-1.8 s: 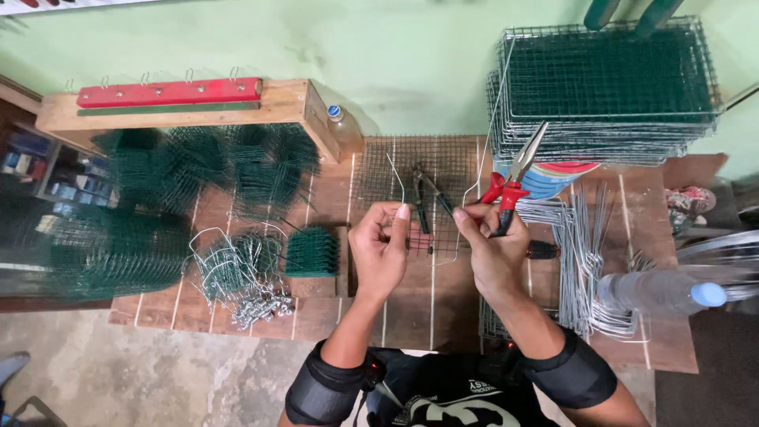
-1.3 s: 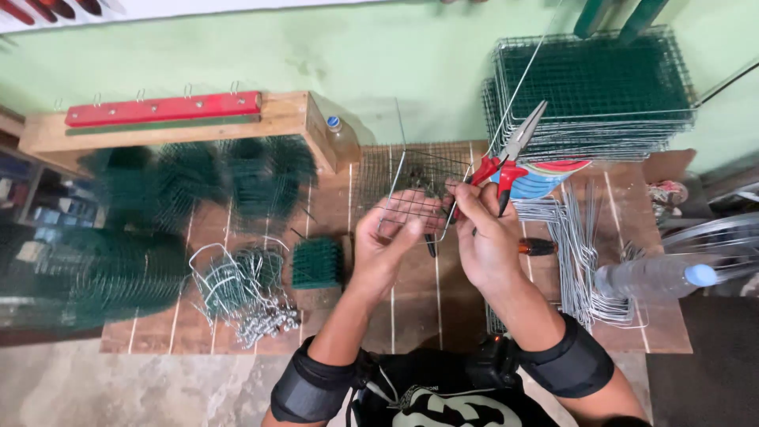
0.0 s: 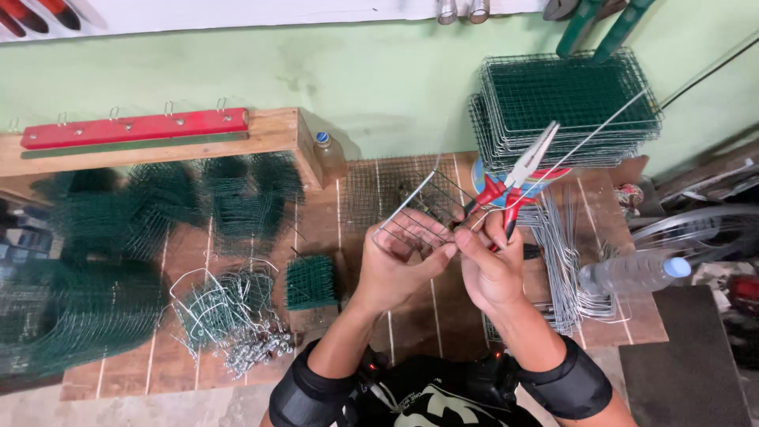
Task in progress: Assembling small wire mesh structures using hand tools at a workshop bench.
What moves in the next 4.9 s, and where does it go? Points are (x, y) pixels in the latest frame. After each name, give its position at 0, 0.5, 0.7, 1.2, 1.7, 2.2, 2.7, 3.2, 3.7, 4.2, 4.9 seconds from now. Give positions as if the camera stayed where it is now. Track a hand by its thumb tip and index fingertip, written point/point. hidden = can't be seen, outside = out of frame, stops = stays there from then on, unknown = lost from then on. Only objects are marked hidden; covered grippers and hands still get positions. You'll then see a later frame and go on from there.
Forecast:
red-handled needle-nose pliers: (508, 192) (486, 237) (473, 239) (468, 237) (469, 237) (468, 240) (466, 247) (476, 245) (483, 252) (480, 251) (472, 260)
bent wire frame with small mesh piece: (427, 217) (402, 188) (394, 188) (389, 193) (388, 193) (386, 198) (391, 218) (397, 220) (414, 237) (411, 227) (410, 228)
left hand: (450, 252)/(440, 234) (419, 219)/(414, 209) (415, 216)/(407, 206) (409, 218)/(401, 206) (407, 217)/(398, 205) (406, 219)/(398, 208) (402, 230)/(394, 218) (411, 254)/(407, 237) (426, 282)/(419, 258) (427, 269)/(421, 249) (427, 245)/(423, 235)
right hand: (462, 238)/(496, 244) (494, 255)/(473, 258) (474, 261)/(467, 259) (467, 259)/(463, 244) (467, 260)/(463, 245) (468, 260)/(465, 250) (468, 269)/(471, 261) (466, 263)/(481, 248) (467, 263)/(481, 243) (469, 257)/(485, 246) (464, 273)/(469, 262)

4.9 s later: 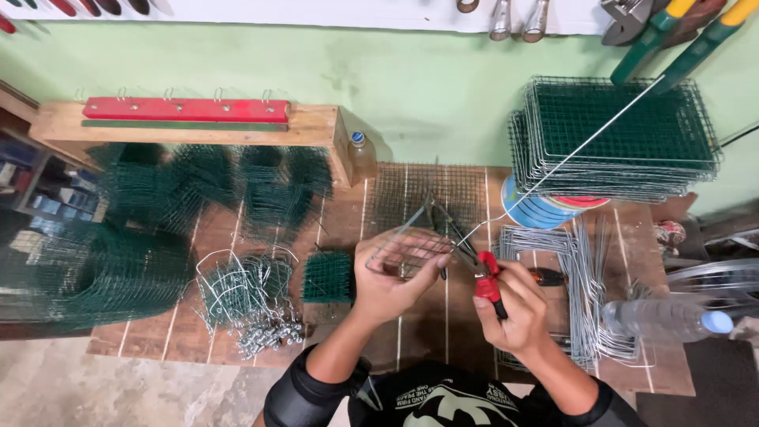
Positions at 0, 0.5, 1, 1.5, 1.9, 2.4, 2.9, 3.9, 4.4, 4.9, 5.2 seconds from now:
red-handled needle-nose pliers: (486, 278) (479, 278) (492, 272) (499, 274) (500, 280) (500, 283) (496, 272) (492, 221) (517, 223) (550, 212) (552, 213)
bent wire frame with small mesh piece: (427, 237) (423, 243) (426, 240) (438, 248) (436, 248) (441, 258) (427, 238) (434, 227) (441, 239) (461, 247) (463, 250)
left hand: (441, 257)/(439, 246) (434, 254)/(423, 240) (432, 283)/(428, 260) (437, 293)/(439, 274) (439, 293)/(438, 272) (439, 305)/(443, 283) (435, 277)/(435, 258) (428, 229)/(434, 222) (421, 233)/(419, 213) (442, 267)/(448, 236) (435, 272)/(448, 251)
right hand: (477, 290)/(483, 279) (473, 299)/(478, 290) (480, 286)/(495, 272) (482, 279)/(500, 260) (483, 286)/(513, 280) (492, 285)/(512, 280) (483, 288)/(501, 276) (458, 246)/(463, 245) (489, 244)/(514, 263) (515, 230)/(534, 253) (516, 230)/(541, 253)

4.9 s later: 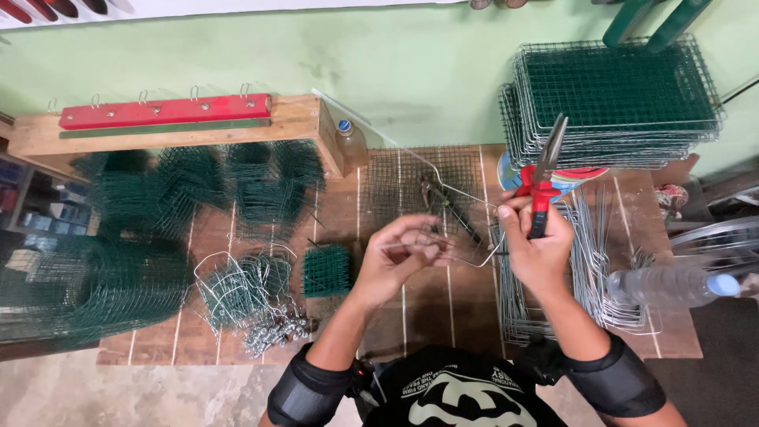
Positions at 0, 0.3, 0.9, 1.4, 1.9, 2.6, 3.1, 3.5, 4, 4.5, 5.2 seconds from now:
red-handled needle-nose pliers: (537, 187) (540, 189) (535, 177) (491, 196) (489, 192) (457, 227) (449, 233) (451, 234) (456, 237) (458, 243) (468, 242)
bent wire frame with small mesh piece: (451, 230) (453, 233) (440, 212) (427, 198) (427, 201) (387, 179) (377, 178) (378, 184) (383, 185) (389, 198) (408, 201)
left hand: (433, 251)/(437, 220) (427, 256)/(438, 235) (443, 252)/(432, 244) (437, 242)/(418, 233) (442, 242)/(424, 228) (404, 209)/(389, 204) (399, 207)/(378, 202) (399, 207)/(379, 204) (403, 213)/(378, 209) (406, 211)/(389, 212) (409, 241)/(391, 220)
right hand: (504, 209)/(524, 230) (505, 209)/(530, 230) (522, 206)/(516, 212) (457, 241)/(489, 241) (452, 232)/(482, 237) (457, 249)/(448, 251) (447, 255)/(449, 251) (449, 259)/(450, 250) (448, 259)/(452, 250) (453, 260)/(466, 264) (461, 259)/(469, 248)

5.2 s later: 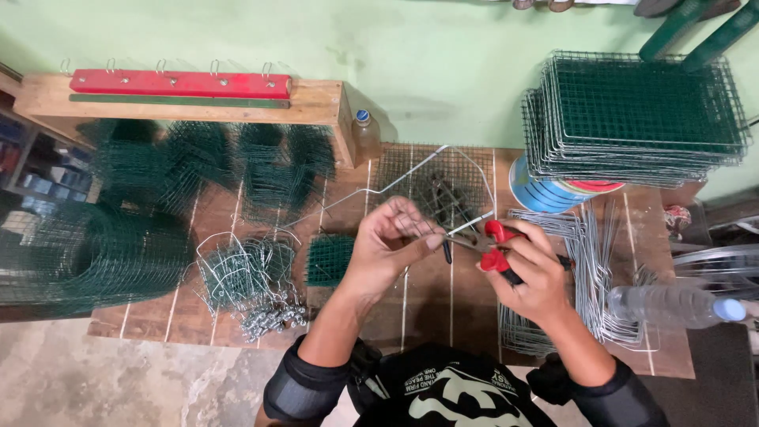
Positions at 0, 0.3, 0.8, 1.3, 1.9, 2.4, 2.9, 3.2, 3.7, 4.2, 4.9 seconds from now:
red-handled needle-nose pliers: (492, 248) (497, 255) (500, 258) (492, 258) (499, 261) (488, 267) (504, 258) (510, 265) (508, 271) (503, 264) (466, 273)
bent wire frame with small mesh piece: (436, 202) (446, 218) (451, 225) (438, 210) (443, 216) (428, 211) (458, 219) (467, 241) (461, 233) (463, 224) (420, 191)
left hand: (434, 242)/(417, 219) (442, 263)/(432, 231) (448, 272)/(436, 244) (443, 247)/(428, 217) (447, 249)/(436, 224) (441, 233)/(419, 217) (444, 258)/(444, 210) (452, 277)/(463, 226) (454, 273)/(454, 224) (453, 263)/(449, 216) (426, 216)/(404, 189)
right hand: (482, 264)/(492, 255) (491, 256)/(500, 251) (497, 254)/(503, 247) (482, 257)/(494, 261) (484, 261)/(495, 260) (475, 278)/(481, 275) (488, 266)/(510, 259) (505, 258)/(510, 251) (481, 291)/(517, 269) (485, 271)/(507, 262) (464, 287)/(467, 280)

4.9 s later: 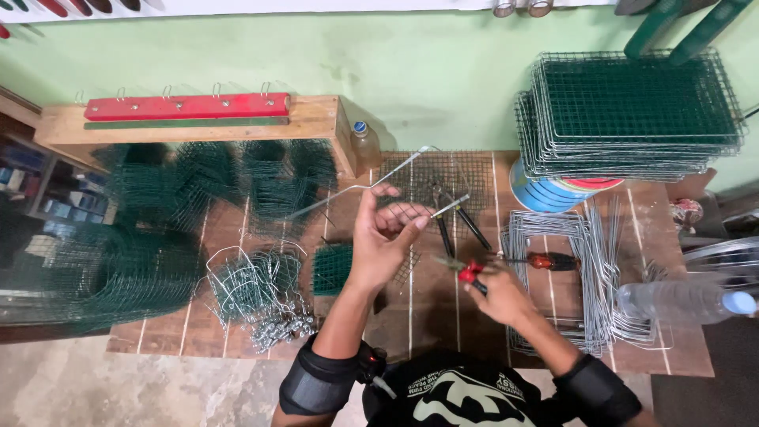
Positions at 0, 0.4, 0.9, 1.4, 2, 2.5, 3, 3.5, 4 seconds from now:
red-handled needle-nose pliers: (468, 273) (458, 291) stops
bent wire frame with small mesh piece: (415, 193) (412, 182) (413, 185) (424, 172) (431, 177) (432, 183) (440, 189) stops
left hand: (422, 217)/(399, 191) (418, 219)/(401, 190) (418, 213)/(397, 185) (427, 204)/(412, 184) (444, 221)/(421, 188) (444, 231)/(421, 191) (446, 233)/(427, 196) (449, 233)/(429, 193) (452, 236)/(437, 199)
right hand: (468, 287)/(471, 281) (470, 310)/(470, 299) (475, 313)/(465, 295) (444, 231)/(446, 214) (454, 220)/(455, 210) (460, 226)/(456, 219) (453, 223)/(452, 218) (462, 218)/(455, 216) (461, 219)/(466, 217)

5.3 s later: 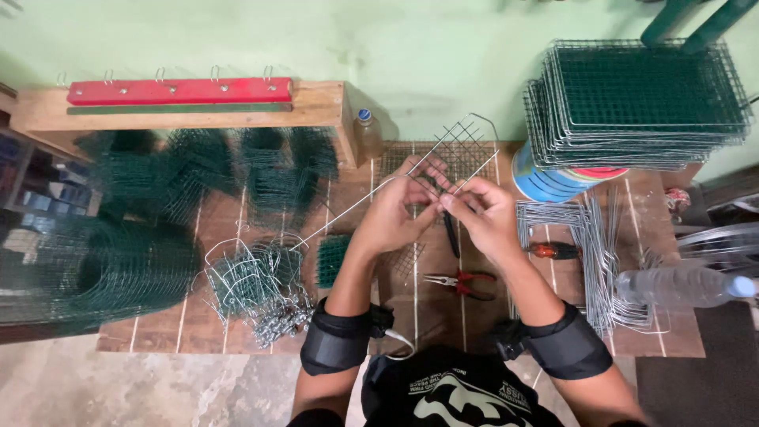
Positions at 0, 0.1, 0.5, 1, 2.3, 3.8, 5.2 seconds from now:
bent wire frame with small mesh piece: (449, 159) (445, 160) (434, 167) (439, 160) (430, 150) (451, 156) (444, 155)
left hand: (441, 207)/(438, 163) (434, 207)/(434, 167) (424, 215)/(413, 176) (434, 210)/(417, 170) (434, 188)/(417, 160) (448, 193)/(440, 163) (448, 191)/(440, 166)
right hand: (446, 199)/(449, 196) (439, 199)/(444, 198) (431, 206)/(436, 208) (449, 206)/(448, 192) (446, 188)/(449, 184) (460, 190)/(464, 189) (457, 182)/(458, 180)

